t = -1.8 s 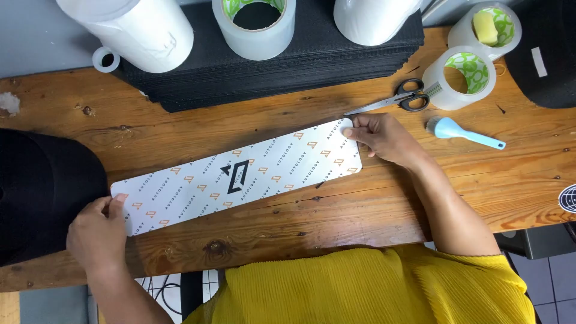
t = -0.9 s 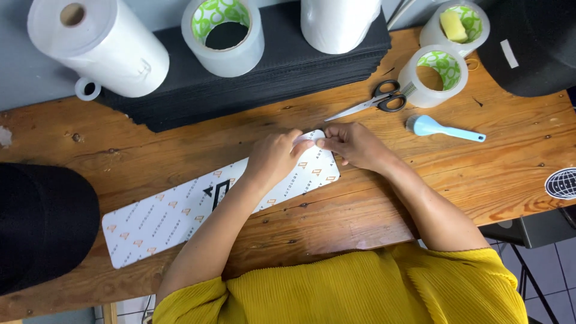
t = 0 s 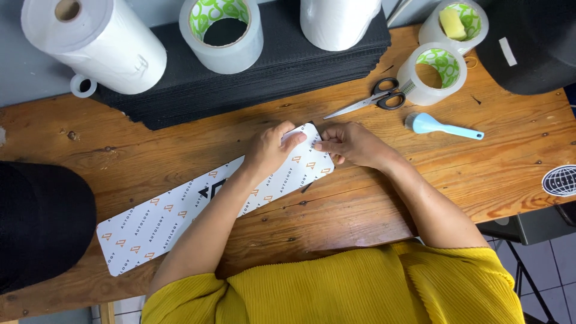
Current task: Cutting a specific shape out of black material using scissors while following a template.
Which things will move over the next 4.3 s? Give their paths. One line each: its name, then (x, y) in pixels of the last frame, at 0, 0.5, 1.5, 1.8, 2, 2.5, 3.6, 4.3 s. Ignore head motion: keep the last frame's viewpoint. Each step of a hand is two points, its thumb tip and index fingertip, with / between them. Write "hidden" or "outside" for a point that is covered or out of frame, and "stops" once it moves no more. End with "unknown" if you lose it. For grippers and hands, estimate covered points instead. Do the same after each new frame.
white printed template with black sheet beneath: (216, 197) (207, 203) (200, 202) (199, 201) (198, 202) (197, 201) (194, 202) (192, 201)
black-handled scissors: (372, 99) (372, 99) (372, 99) (372, 100) (368, 105) (368, 109) (332, 122) (315, 154)
left hand: (303, 135)/(295, 133) (293, 140)/(276, 151) (286, 134)/(266, 146) (287, 131)/(266, 145) (282, 131)/(261, 144) (282, 130)/(263, 144) (277, 127)/(262, 141) (270, 120)/(255, 135)
right hand: (316, 147)/(326, 154) (304, 148)/(310, 153) (332, 127)/(334, 127) (397, 100)/(387, 93) (389, 106)/(379, 103) (383, 124)/(388, 105) (322, 143)/(330, 141) (310, 169)/(313, 177)

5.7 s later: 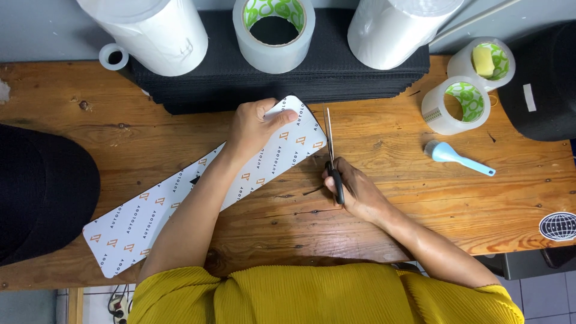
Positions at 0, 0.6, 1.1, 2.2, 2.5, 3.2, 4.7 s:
right hand: (324, 180)/(326, 183) (324, 179)/(326, 181) (325, 179)/(323, 186) (324, 176)/(319, 182) (326, 175)/(320, 179) (325, 178)/(319, 181) (331, 185)/(338, 185)

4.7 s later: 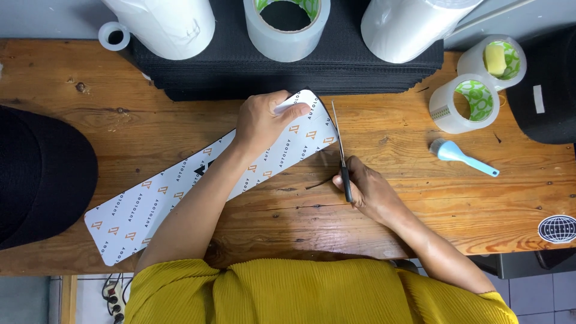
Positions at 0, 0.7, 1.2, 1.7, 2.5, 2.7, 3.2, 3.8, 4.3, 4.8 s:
left hand: (305, 106)/(287, 115) (307, 109)/(291, 117) (309, 111)/(290, 122) (307, 110)/(286, 121) (308, 118)/(292, 127) (308, 121)/(291, 130) (316, 119)/(297, 129) stops
right hand: (336, 180)/(342, 180) (342, 181)/(357, 178) (347, 182)/(360, 177) (347, 183)/(359, 177) (347, 184)/(360, 179) (345, 185)/(358, 177) (345, 184)/(357, 177) (344, 186)/(360, 180) stops

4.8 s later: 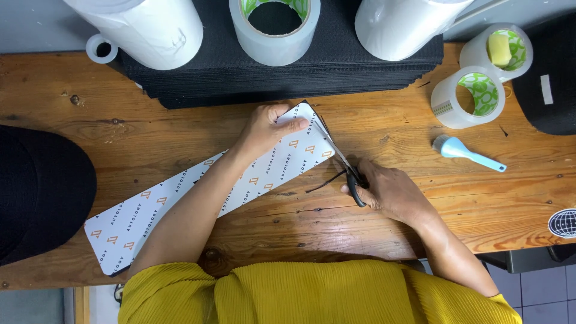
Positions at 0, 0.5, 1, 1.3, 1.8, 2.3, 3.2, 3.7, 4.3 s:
left hand: (309, 123)/(292, 136) (309, 124)/(293, 135) (308, 125)/(293, 136) (308, 125)/(291, 136) (308, 129)/(290, 137) (308, 131)/(292, 139) (310, 135)/(294, 141) (311, 138)/(294, 144) (315, 132)/(302, 138)

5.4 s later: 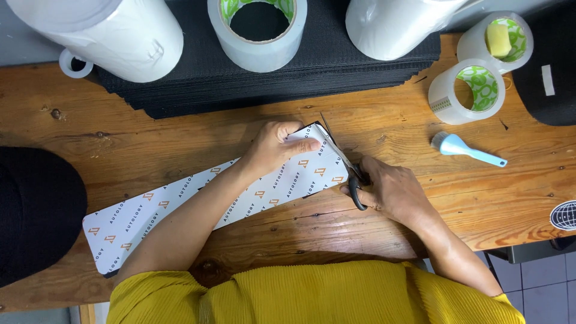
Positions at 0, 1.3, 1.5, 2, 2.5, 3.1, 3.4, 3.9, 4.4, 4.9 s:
left hand: (315, 145)/(297, 152) (323, 155)/(298, 161) (322, 156)/(298, 161) (324, 159)/(294, 162) (325, 162)/(301, 166) (323, 161)/(304, 165) (325, 162)/(302, 165) (325, 164)/(300, 167) (328, 167)/(298, 168) (330, 169)/(301, 169)

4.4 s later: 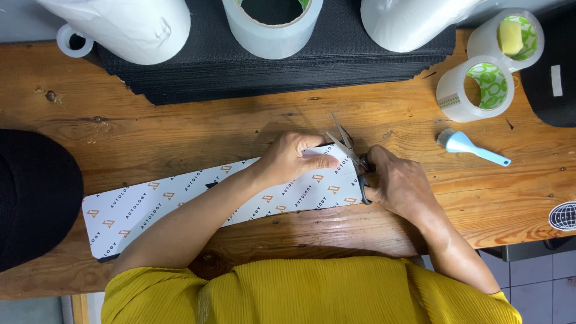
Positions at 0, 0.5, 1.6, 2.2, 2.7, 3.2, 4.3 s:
black-handled scissors: (355, 158) (356, 159) (361, 161) (368, 165) (371, 167) (371, 168) (407, 132)
left hand: (336, 162)/(305, 162) (338, 164)/(308, 163) (341, 167)/(315, 166) (342, 171)/(321, 171) (346, 179)/(306, 166) (346, 180)/(309, 170) (347, 172)/(307, 157)
right hand: (355, 191)/(375, 171) (361, 190)/(380, 175) (363, 191)/(385, 173) (371, 192)/(394, 178) (385, 187)/(403, 176) (386, 188)/(402, 178) (419, 157)/(436, 143)

